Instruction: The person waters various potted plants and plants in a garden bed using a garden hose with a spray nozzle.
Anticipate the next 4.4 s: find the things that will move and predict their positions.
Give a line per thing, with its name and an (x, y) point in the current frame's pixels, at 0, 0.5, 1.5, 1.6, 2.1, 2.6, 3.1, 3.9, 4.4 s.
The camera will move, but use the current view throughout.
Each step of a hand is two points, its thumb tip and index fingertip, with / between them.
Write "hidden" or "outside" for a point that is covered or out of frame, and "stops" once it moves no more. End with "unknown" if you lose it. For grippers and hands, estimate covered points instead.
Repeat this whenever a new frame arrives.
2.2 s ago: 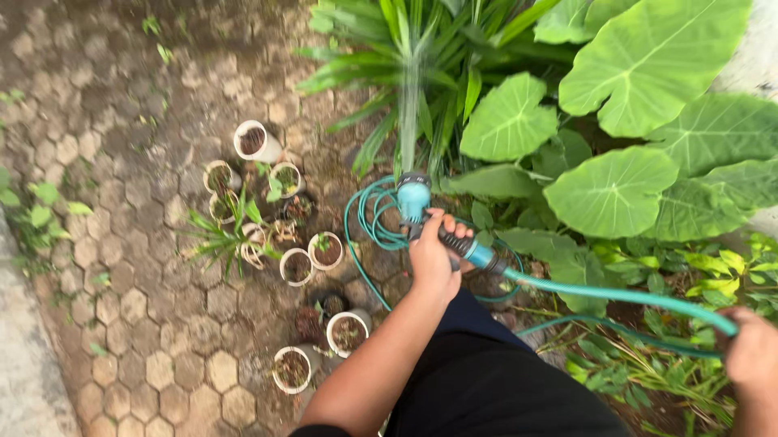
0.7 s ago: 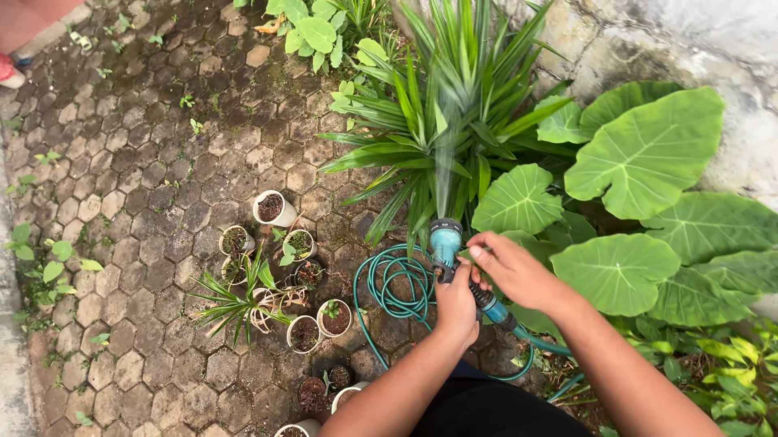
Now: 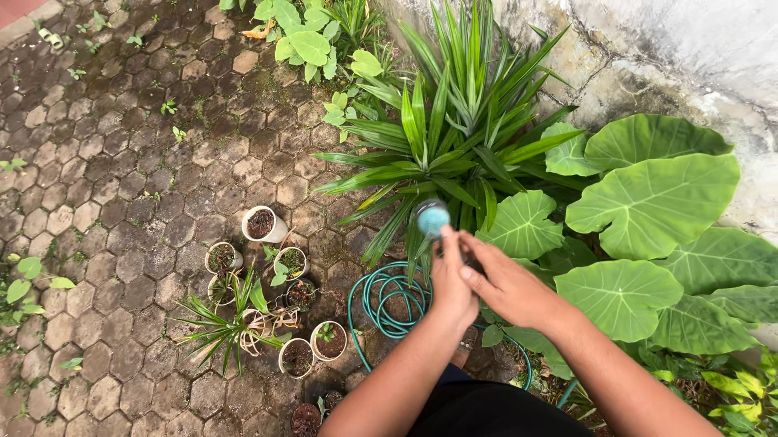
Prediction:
teal spray nozzle: (435, 227) (523, 107) (585, 140) (608, 147) (635, 249) (708, 414) outside outside outside
green garden hose: (525, 362) (573, 298) (623, 331) (635, 344) (615, 391) outside outside outside outside
left hand: (444, 230)/(463, 237) (524, 161)/(543, 163) (523, 183)/(538, 190) (533, 187)/(548, 193) (625, 284)/(629, 294) (663, 422)/(662, 427) outside outside outside
right hand: (465, 271)/(466, 233) (556, 136)/(534, 159) (609, 173)/(593, 155) (632, 185)/(615, 168) (636, 290)/(637, 277) outside outside outside outside

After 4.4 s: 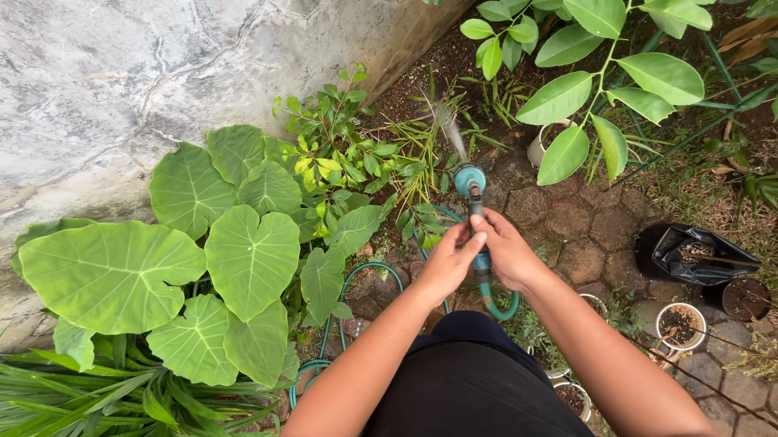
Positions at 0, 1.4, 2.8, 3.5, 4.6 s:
teal spray nozzle: (472, 191) (475, 200) (483, 284) (480, 298) (521, 278)
green garden hose: (501, 313) (503, 292) (423, 354) (420, 354) (471, 273)
left hand: (484, 238)/(482, 225) (484, 249)/(483, 227) (459, 332)/(473, 299) (456, 347)/(460, 302) (495, 322)/(497, 306)
right hand: (476, 218)/(465, 218) (458, 148)/(458, 154) (510, 209)/(508, 203) (499, 221)/(494, 205) (504, 285)/(499, 280)

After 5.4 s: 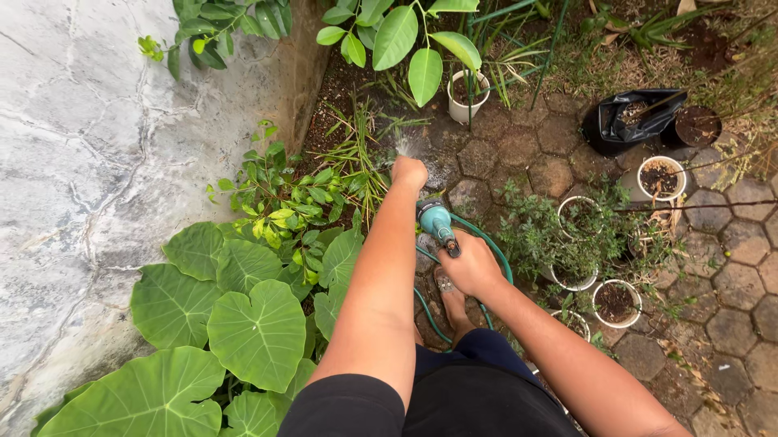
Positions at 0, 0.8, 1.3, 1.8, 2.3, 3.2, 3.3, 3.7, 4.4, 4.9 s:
teal spray nozzle: (439, 228) (437, 214) (425, 216) (508, 214) (506, 201) (438, 269) (429, 272) (393, 276) (386, 277) (386, 287)
green garden hose: (489, 240) (468, 289) (488, 236) (473, 248) (471, 239) (459, 227) (458, 225) (434, 235) (428, 246) (431, 253)
left hand: (414, 164)/(409, 159) (416, 157)/(419, 157) (402, 157)/(409, 153) (315, 200)/(320, 188) (289, 298)/(289, 287) (315, 333)/(316, 325) (319, 332)/(321, 323) (333, 327)/(334, 317) (320, 331)/(320, 321) (310, 337)/(310, 327)
right hand: (444, 250)/(448, 249) (443, 239)/(448, 236) (431, 239)/(434, 233) (501, 230)/(506, 236) (503, 218)/(508, 221) (450, 280)/(454, 275) (439, 285)/(446, 278) (404, 292)/(411, 284) (391, 292)/(404, 285) (393, 302)/(404, 294)

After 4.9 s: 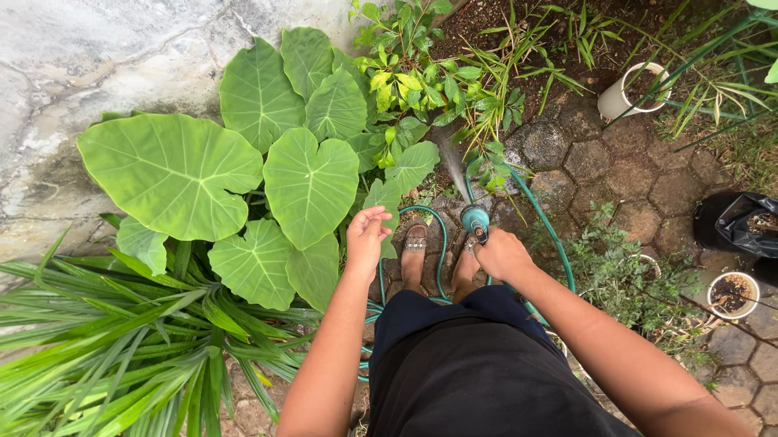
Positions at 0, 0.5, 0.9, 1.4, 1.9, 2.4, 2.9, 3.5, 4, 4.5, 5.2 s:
teal spray nozzle: (477, 223) (478, 231) (482, 242) (487, 252) (588, 265) (628, 294) (636, 303) (664, 312) (736, 283) (755, 244) (737, 217)
green garden hose: (547, 225) (542, 232) (534, 241) (546, 253) (535, 260) (548, 263) (563, 273) (589, 281) (645, 282) (648, 267) (634, 258)
left hand: (379, 218)/(384, 209) (372, 208)/(378, 200) (367, 203)/(374, 195) (390, 189)/(397, 182) (413, 179)/(422, 174) (430, 179)/(438, 173) (429, 184)/(437, 179) (488, 189)/(496, 186) (527, 202)/(535, 196) (499, 211)/(506, 201) (477, 217)/(482, 208)
right hand: (477, 242)/(487, 240) (479, 251)/(487, 249) (478, 258)/(490, 267) (486, 271)/(490, 279) (559, 274)/(560, 280) (605, 293)/(599, 300) (613, 299)/(606, 308) (637, 307)/(633, 318) (709, 287)/(705, 294) (724, 249)/(720, 263) (705, 226)/(706, 233)

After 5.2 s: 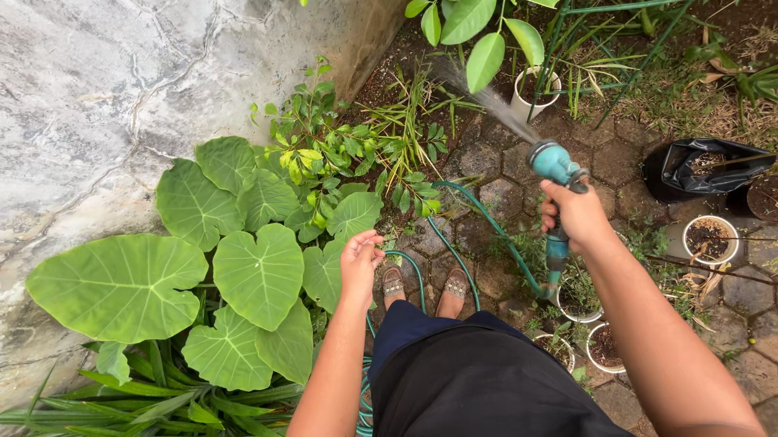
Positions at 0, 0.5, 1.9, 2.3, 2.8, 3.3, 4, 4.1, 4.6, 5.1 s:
teal spray nozzle: (558, 170) (523, 200) (463, 250) (497, 255) (566, 231) (598, 270) (639, 358) (667, 393) (742, 404) (726, 273)
green garden hose: (501, 233) (496, 230) (457, 218) (462, 216) (504, 258) (475, 318) (434, 323) (442, 319) (452, 349) (466, 365)
left hand: (372, 242)/(376, 233) (377, 237)/(380, 228) (341, 278)/(342, 270) (360, 308)/(360, 302) outside/(377, 429) (361, 379)/(352, 371) (415, 331)/(454, 302) (426, 339)/(449, 321) (434, 364)/(417, 366) (458, 384)/(433, 406)
right hand: (539, 187)/(544, 192) (517, 218)/(524, 225) (465, 266)/(480, 273) (499, 274)/(518, 286) (552, 240)/(555, 251) (590, 269)/(586, 280) (639, 354)/(623, 360) (666, 392)/(648, 394) (746, 396)/(727, 400) (717, 266)/(711, 272)

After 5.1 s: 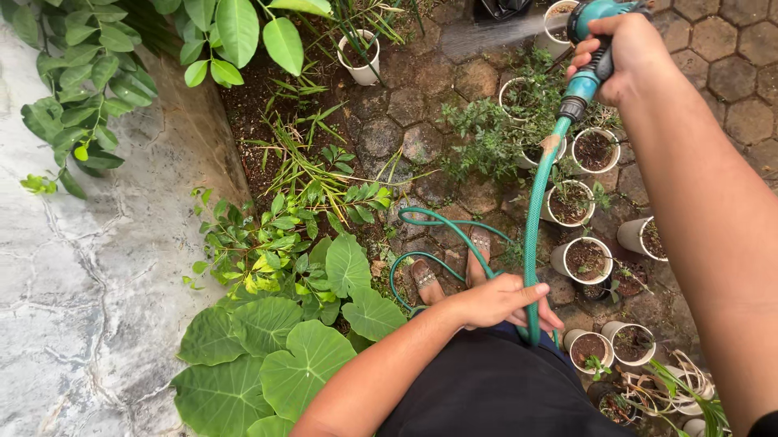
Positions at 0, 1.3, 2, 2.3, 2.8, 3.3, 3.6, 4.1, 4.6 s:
teal spray nozzle: (601, 22) (573, 125) (590, 93) (531, 153) (529, 230) (571, 210) (561, 211) (578, 218) (710, 228)
green garden hose: (530, 267) (532, 281) (517, 295) (496, 234) (484, 248) (499, 256) (503, 256) (510, 266) (517, 301)
left hand: (540, 284)/(543, 319) (543, 324)/(549, 351) (524, 310)/(525, 306) (517, 290)/(518, 281) (428, 255)/(437, 252) (436, 251)/(444, 249) (428, 251)/(438, 251) (423, 256)/(432, 257) (444, 246)/(451, 248)
right hand: (590, 24)/(591, 32) (573, 120)/(581, 127) (584, 101)/(587, 112) (521, 180)/(531, 190) (516, 251)/(524, 249) (551, 230)/(556, 237) (544, 232)/(551, 238) (558, 237)/(558, 244) (677, 235)/(673, 239)

